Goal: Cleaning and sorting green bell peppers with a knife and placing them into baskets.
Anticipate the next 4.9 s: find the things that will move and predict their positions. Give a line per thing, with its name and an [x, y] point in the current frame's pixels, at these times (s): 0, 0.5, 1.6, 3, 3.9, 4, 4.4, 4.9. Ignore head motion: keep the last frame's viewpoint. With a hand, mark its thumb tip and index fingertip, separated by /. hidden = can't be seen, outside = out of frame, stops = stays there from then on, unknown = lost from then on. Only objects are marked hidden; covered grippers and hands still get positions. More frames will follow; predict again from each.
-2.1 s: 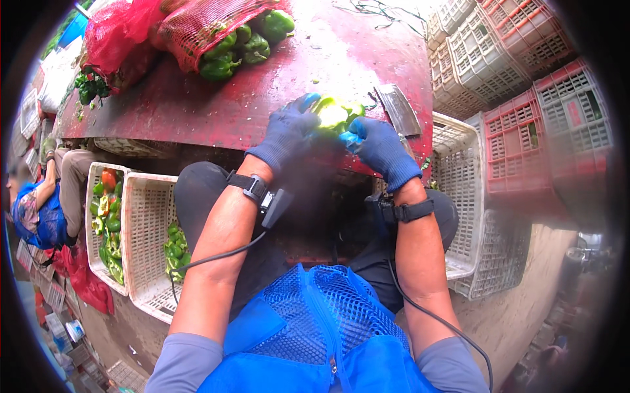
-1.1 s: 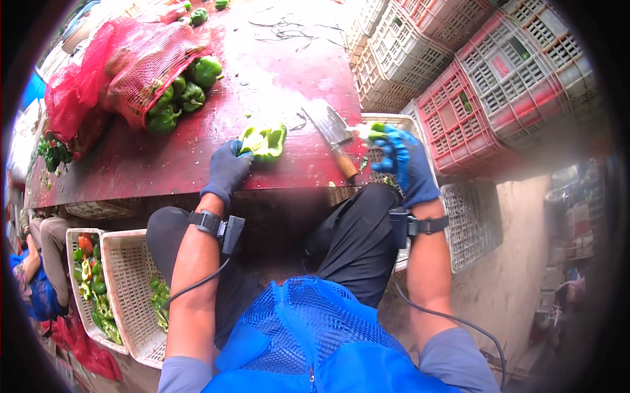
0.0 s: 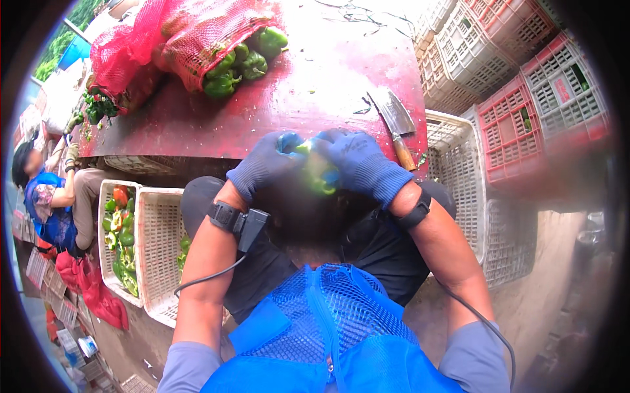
split green bell pepper: [317, 167] [321, 161] [322, 151] [172, 247] hidden hidden hidden hidden
green bell pepper: hidden hidden hidden hidden [243, 62] [243, 62] [224, 56] [275, 113]
left hand: [304, 160]/[306, 153] [311, 152]/[314, 140] [306, 149]/[305, 136] [157, 247]/[150, 240] [232, 78]/[204, 74] [233, 76]/[204, 73] [219, 57]/[220, 60] [258, 89]/[280, 108]
right hand: [324, 174]/[316, 146] [321, 163]/[326, 145] [343, 132]/[339, 130] [470, 183]/[476, 186] [246, 80]/[252, 58] [239, 76]/[247, 53] [228, 67]/[236, 42] [282, 110]/[292, 109]

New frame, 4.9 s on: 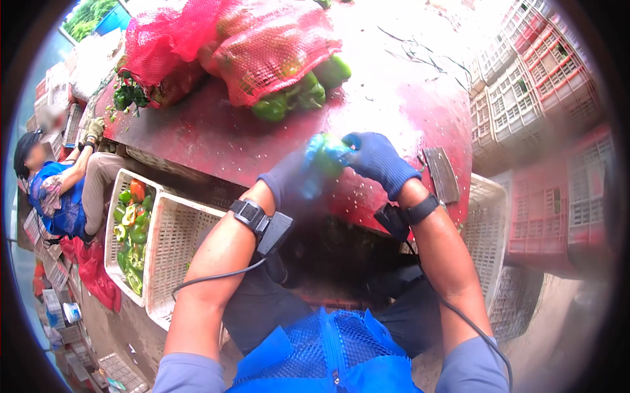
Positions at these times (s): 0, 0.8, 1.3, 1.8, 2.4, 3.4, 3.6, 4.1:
green bell pepper: [329, 155] [345, 184] [349, 204] [341, 204] [340, 205] [354, 210] [362, 199] [389, 201]
torn green pepper half: hidden hidden hidden hidden hidden hidden [346, 237] [274, 240]
left hand: [317, 126]/[337, 153] [349, 203]/[337, 189] [332, 183]/[346, 206] [333, 191]/[354, 205] [349, 208]/[359, 203] [341, 215]/[356, 212] [343, 232]/[354, 219] [264, 241]/[271, 213]
right hand: [337, 154]/[345, 151] [344, 182]/[358, 168] [357, 189]/[357, 172] [334, 198]/[341, 182] [331, 196]/[339, 181] [353, 183]/[355, 176] [367, 178]/[368, 171] [406, 176]/[390, 176]

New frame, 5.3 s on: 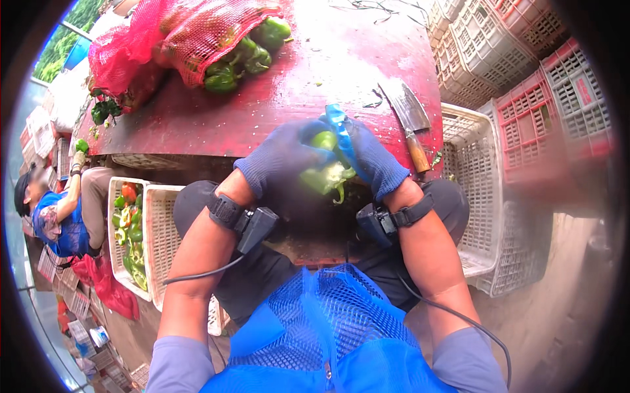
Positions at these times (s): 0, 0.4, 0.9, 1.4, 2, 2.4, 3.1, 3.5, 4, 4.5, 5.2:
green bell pepper: [327, 165] [308, 137] [313, 150] [313, 168] [312, 161] [321, 149] [158, 156] [190, 247] hidden hidden hidden
large green bell pepper: [220, 79] [220, 79] [220, 79] [220, 79] [220, 79] [220, 79] [220, 79] [220, 79] [220, 79] [221, 74] [295, 143]
left hand: [328, 158]/[333, 140] [305, 130]/[298, 121] [317, 138]/[315, 131] [318, 149]/[316, 147] [319, 131]/[308, 138] [317, 114]/[319, 129] [160, 150]/[162, 131] [163, 230]/[168, 232] [203, 113]/[192, 111] [238, 83]/[204, 79] [299, 145]/[309, 140]
right hand: [332, 119]/[321, 131] [340, 124]/[338, 132] [321, 155]/[329, 151] [317, 171]/[332, 162] [318, 161]/[331, 155] [381, 116]/[374, 121] [410, 95]/[386, 90] [395, 98]/[375, 95] [367, 115]/[359, 114] [331, 145]/[339, 128] [330, 136]/[338, 131]

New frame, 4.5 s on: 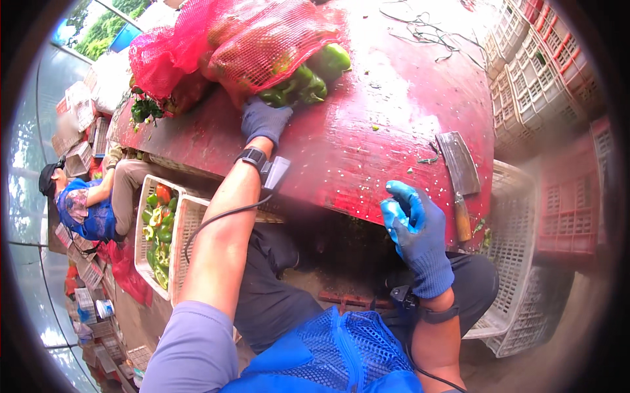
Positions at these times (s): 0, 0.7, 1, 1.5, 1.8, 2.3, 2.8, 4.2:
large green bell pepper: [275, 97] [346, 203] [348, 208] [340, 206] [330, 215] [332, 218] [337, 206] [492, 202]
cleaver with wooden handle: [459, 169] [459, 169] [459, 169] [459, 169] [459, 169] [459, 169] [458, 159] [525, 209]
left hand: [291, 109]/[256, 98] [350, 199]/[360, 192] [342, 187]/[364, 196] [329, 212]/[341, 215] [314, 202]/[316, 192] [341, 224]/[320, 186] [340, 211]/[318, 169] [472, 214]/[481, 158]
right hand: [383, 208]/[393, 189] [383, 193]/[390, 186] [367, 196]/[380, 180] [355, 209]/[364, 190] [339, 223]/[352, 189] [350, 223]/[366, 187] [444, 181]/[450, 170] [519, 262]/[535, 242]

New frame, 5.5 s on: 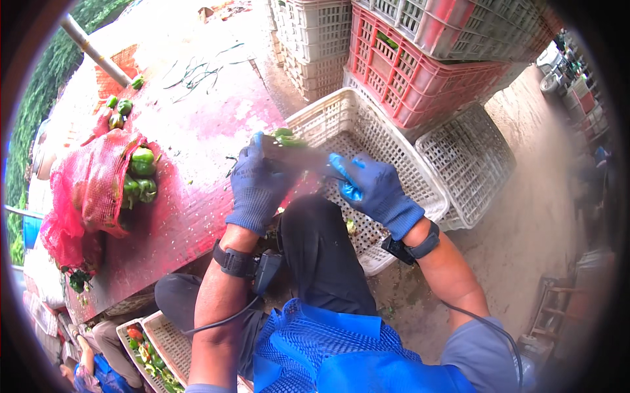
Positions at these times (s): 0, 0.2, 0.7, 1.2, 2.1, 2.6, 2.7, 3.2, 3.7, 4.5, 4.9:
large green bell pepper: [285, 145] [288, 146] [293, 153] [271, 155] [209, 220] [215, 220] [215, 219] [224, 212] [220, 212] [220, 211] [214, 208]
cleaver with wooden handle: [300, 159] [303, 159] [338, 162] [379, 161] [246, 129] [242, 137] [247, 137] [238, 130] [172, 174] [205, 212] [202, 207]
left hand: [296, 169]/[273, 138] [299, 169]/[279, 141] [310, 174]/[277, 135] [284, 171]/[258, 140] [215, 223]/[200, 218] [206, 222]/[211, 224] [205, 222]/[214, 226] [216, 221]/[223, 230] [214, 218]/[219, 233] [212, 214]/[216, 227] [209, 212]/[213, 222]
right hand: [339, 185]/[332, 157] [348, 186]/[340, 156] [374, 191]/[367, 165] [387, 196]/[388, 180] [274, 135]/[275, 127] [271, 148]/[274, 134] [280, 148]/[282, 135] [263, 141]/[275, 134] [214, 199]/[219, 194] [227, 220]/[247, 225] [224, 222]/[237, 216]

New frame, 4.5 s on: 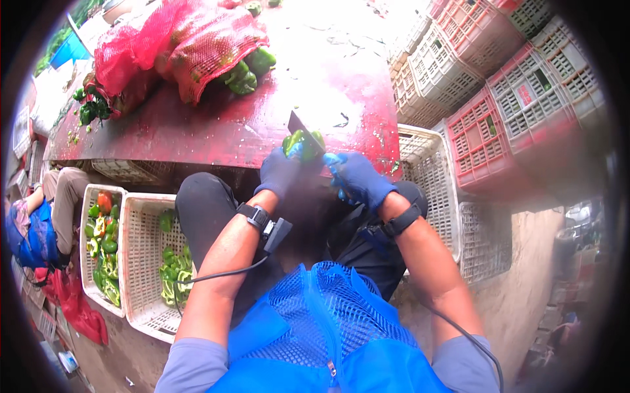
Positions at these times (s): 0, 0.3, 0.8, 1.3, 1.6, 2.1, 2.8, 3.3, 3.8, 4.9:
large green bell pepper: [303, 146] [299, 140] [291, 146] [283, 159] [279, 155] [290, 158] [284, 164] [287, 160] [290, 157] [156, 245]
cleaver with wooden handle: [307, 137] [302, 131] [312, 111] [341, 105] [339, 103] [345, 107] stops
left hand: [298, 144]/[285, 157] [297, 141]/[284, 152] [285, 144]/[275, 154] [283, 154]/[278, 152] [277, 151]/[279, 146] [289, 152]/[283, 145] [296, 153]/[290, 150] [297, 156]/[288, 150] [292, 145]/[284, 140] [136, 226]/[131, 224]
right hand: [325, 156]/[331, 172] [317, 156]/[322, 160] [333, 142]/[332, 143] [350, 126]/[360, 123] [348, 114]/[362, 107] [292, 166]/[307, 153] [298, 169]/[307, 154] [299, 164]/[306, 148] [304, 148]/[307, 139] [365, 105]/[359, 101]

